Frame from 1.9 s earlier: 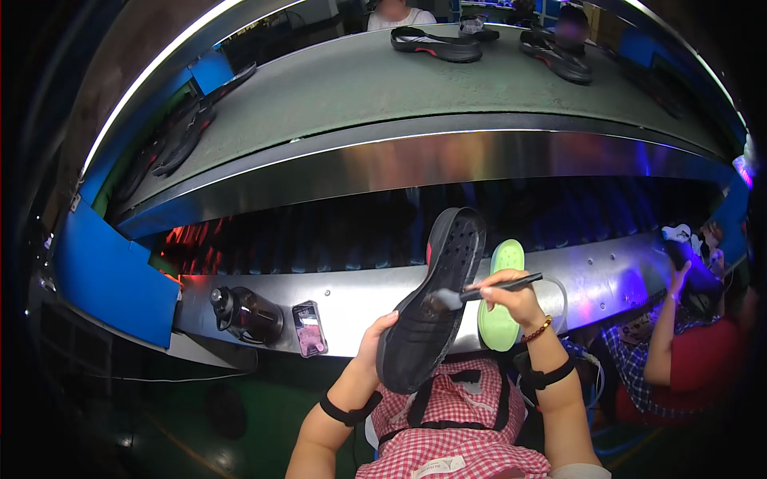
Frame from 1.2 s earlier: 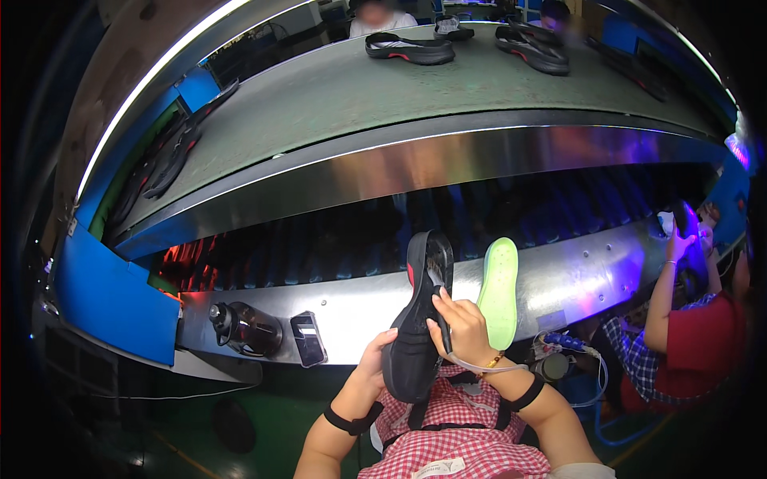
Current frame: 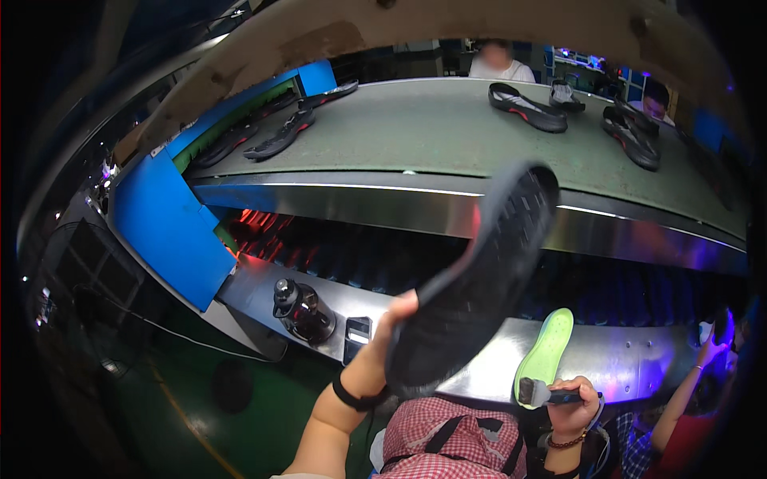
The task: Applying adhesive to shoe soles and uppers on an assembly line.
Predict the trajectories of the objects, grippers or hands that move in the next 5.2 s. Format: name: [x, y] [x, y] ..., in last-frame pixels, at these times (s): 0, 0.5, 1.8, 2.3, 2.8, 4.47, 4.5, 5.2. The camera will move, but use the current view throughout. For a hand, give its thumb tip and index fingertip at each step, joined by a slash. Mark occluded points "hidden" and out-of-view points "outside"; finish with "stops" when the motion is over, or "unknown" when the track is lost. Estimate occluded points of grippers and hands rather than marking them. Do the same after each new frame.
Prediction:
black-handled glue brush: [551, 394] [557, 369] [575, 371] [520, 356] [513, 337] [499, 402] [505, 396] [510, 397]
black shoe sole with red accent: [473, 285] [386, 126] stops
black shoe sole with red accent: [527, 108] [527, 108] [488, 217] [477, 362] [477, 365] [438, 320] [434, 317] [411, 313]
left hand: [417, 299]/[461, 286] [434, 102]/[438, 114] [472, 289]/[483, 255] [428, 346]/[488, 343] [431, 343]/[492, 346] [385, 327]/[463, 313] [381, 327]/[460, 311] [355, 322]/[429, 297]
right hand: [586, 393]/[568, 392] [579, 375]/[564, 366] [573, 379]/[579, 366] [517, 362]/[516, 350] [507, 339]/[506, 328] [488, 404]/[485, 391] [488, 408]/[485, 394] [500, 408]/[497, 394]

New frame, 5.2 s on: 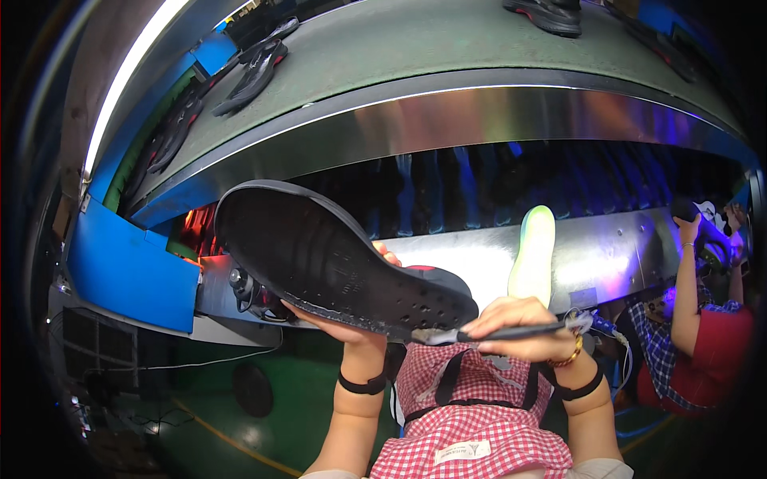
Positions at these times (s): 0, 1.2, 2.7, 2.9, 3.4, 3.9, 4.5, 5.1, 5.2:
black-handled glue brush: [491, 334] [498, 352] [538, 318] [527, 336] [482, 333] [480, 358] [506, 357] [522, 349] [536, 339]
black shoe sole with red accent: [342, 266] [487, 249] [453, 296] [408, 291] [429, 292] [401, 293] [372, 296] [388, 286] [392, 281]
left hand: [285, 296]/[357, 241] [410, 308]/[463, 277] [358, 307]/[398, 299] [369, 296]/[403, 279] [376, 277]/[433, 257] [333, 295]/[397, 240] [290, 323]/[349, 230] [303, 322]/[371, 214] [301, 313]/[378, 211]
right hand: [483, 350]/[474, 334] [491, 367]/[479, 356] [529, 330]/[520, 321] [521, 353]/[515, 334] [469, 335]/[467, 327] [465, 369]/[458, 356] [497, 372]/[489, 360] [517, 365]/[509, 354] [536, 356]/[528, 347]

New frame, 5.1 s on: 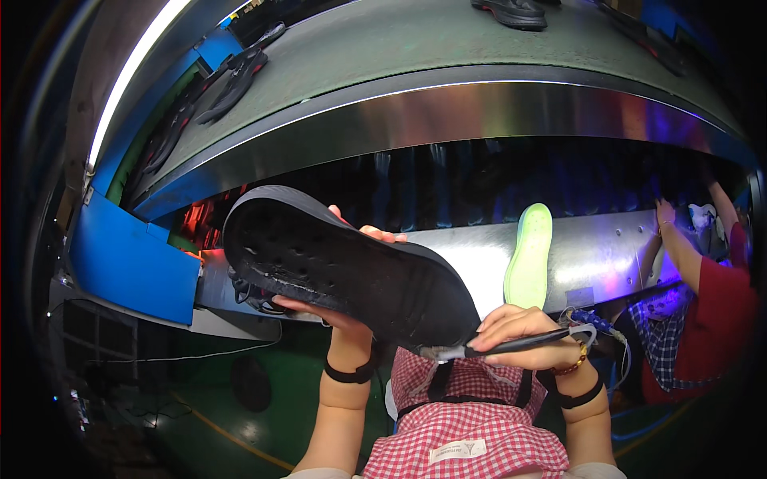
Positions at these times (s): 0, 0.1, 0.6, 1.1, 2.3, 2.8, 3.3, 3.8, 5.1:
black-handled glue brush: [497, 346] [511, 336] [486, 332] [498, 336] [538, 334] [564, 311] [527, 346] [517, 338] [506, 331]
black shoe sole with red accent: [352, 273] [359, 269] [413, 213] [476, 228] [477, 303] [460, 296] [461, 288] [476, 306] [489, 285]
left hand: [273, 304]/[338, 204] [274, 297]/[345, 201] [357, 296]/[434, 245] [399, 287]/[451, 266] [443, 305]/[464, 309] [415, 301]/[443, 297] [413, 293]/[448, 291] [439, 307]/[465, 314] [430, 301]/[468, 299]
right hand: [491, 363]/[483, 351] [510, 355]/[502, 344] [480, 346]/[469, 330] [493, 355]/[480, 342] [544, 345]/[520, 347] [557, 331]/[545, 319] [527, 369]/[509, 350] [516, 351]/[498, 344] [502, 345]/[491, 336]

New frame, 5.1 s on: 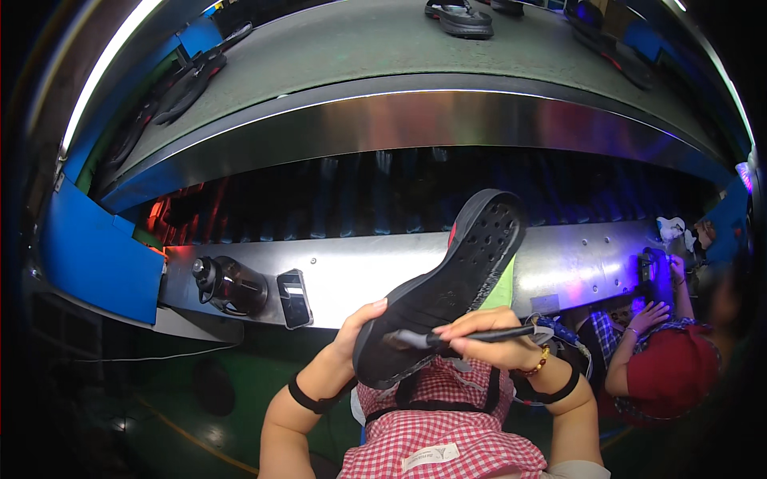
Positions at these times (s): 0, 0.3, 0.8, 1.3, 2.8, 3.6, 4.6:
black-handled glue brush: [461, 338] [488, 305] [455, 295] [428, 357] [505, 283] [520, 277] [528, 290]
black shoe sole with red accent: [443, 290] [422, 295] [420, 304] [409, 286] [381, 289] [213, 79] [213, 79]
black shoe sole with red accent: [459, 18] [459, 18] [459, 18] [459, 18] [459, 18] [459, 18] [387, 70]
left hand: [383, 305]/[422, 304] [377, 306]/[414, 305] [389, 311]/[422, 310] [368, 301]/[399, 301] [326, 318]/[375, 304] [207, 86]/[240, 71] [349, 116]/[346, 109]
right hand: [458, 352]/[447, 342] [478, 317]/[473, 306] [447, 305]/[452, 284] [429, 365]/[420, 350] [548, 283]/[525, 281] [554, 282]/[538, 276] [528, 292]/[526, 281]

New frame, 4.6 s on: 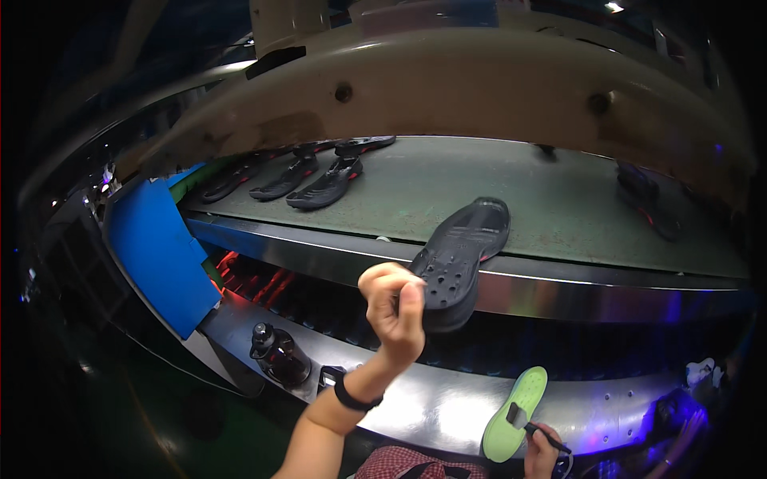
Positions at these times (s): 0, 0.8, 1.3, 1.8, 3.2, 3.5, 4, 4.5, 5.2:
black-handled glue brush: [537, 431] [507, 421] [480, 386] [454, 459] [461, 459] [465, 463] [469, 458] [467, 449] [484, 476]
black shoe sole with red accent: [459, 261] [438, 411] [446, 413] [423, 389] [387, 372] [382, 373] [387, 370] [432, 349] [484, 411]
left hand: [426, 281]/[425, 274] [391, 396]/[451, 406] [402, 393]/[459, 395] [381, 378]/[436, 381] [331, 377]/[409, 362] [319, 377]/[399, 360] [321, 372]/[396, 354] [383, 410]/[434, 372] [439, 425]/[464, 421]
right hand: [536, 433]/[537, 423] [503, 423]/[504, 413] [467, 389]/[468, 378] [449, 459]/[447, 449] [443, 466]/[440, 457] [448, 467]/[447, 456] [457, 467]/[454, 456] [464, 456]/[465, 443] outside/[462, 475]

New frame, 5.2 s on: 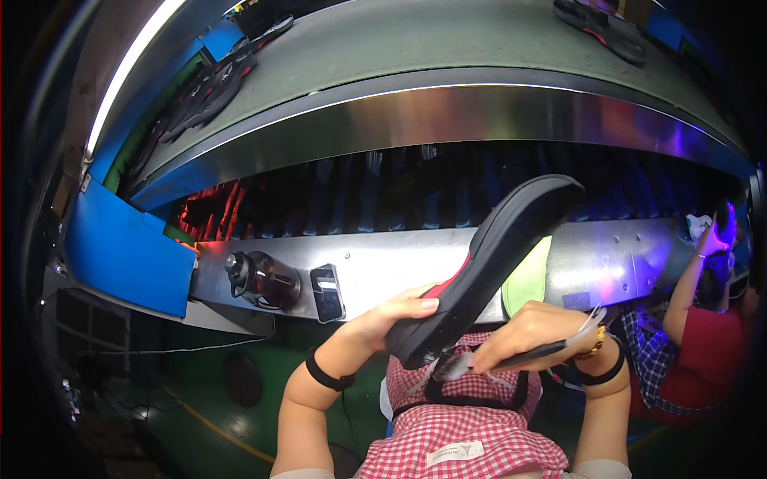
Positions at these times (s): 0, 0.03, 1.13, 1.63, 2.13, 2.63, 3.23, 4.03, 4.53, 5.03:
black-handled glue brush: [506, 358] [509, 358] [538, 321] [528, 332] [472, 274] [478, 338] [477, 353] [513, 325] [513, 340] [487, 325]
black shoe sole with red accent: [482, 271] [482, 273] [452, 290] [399, 276] [440, 305] [401, 294] [390, 289] [364, 301] [366, 289] [401, 219]
left hand: [432, 302]/[464, 287] [434, 304]/[463, 291] [366, 303]/[404, 295] [365, 274]/[381, 252] [378, 272]/[436, 253] [338, 281]/[411, 255] [318, 302]/[379, 247] [279, 343]/[338, 256] [276, 325]/[345, 234] [347, 315]/[414, 245]
right hand: [499, 368]/[480, 362] [505, 368]/[484, 363] [532, 334]/[517, 326] [513, 348]/[510, 328] [456, 286]/[451, 272] [466, 348]/[461, 336] [460, 363]/[454, 353] [501, 345]/[496, 329] [503, 351]/[496, 339] [492, 327]/[483, 317]

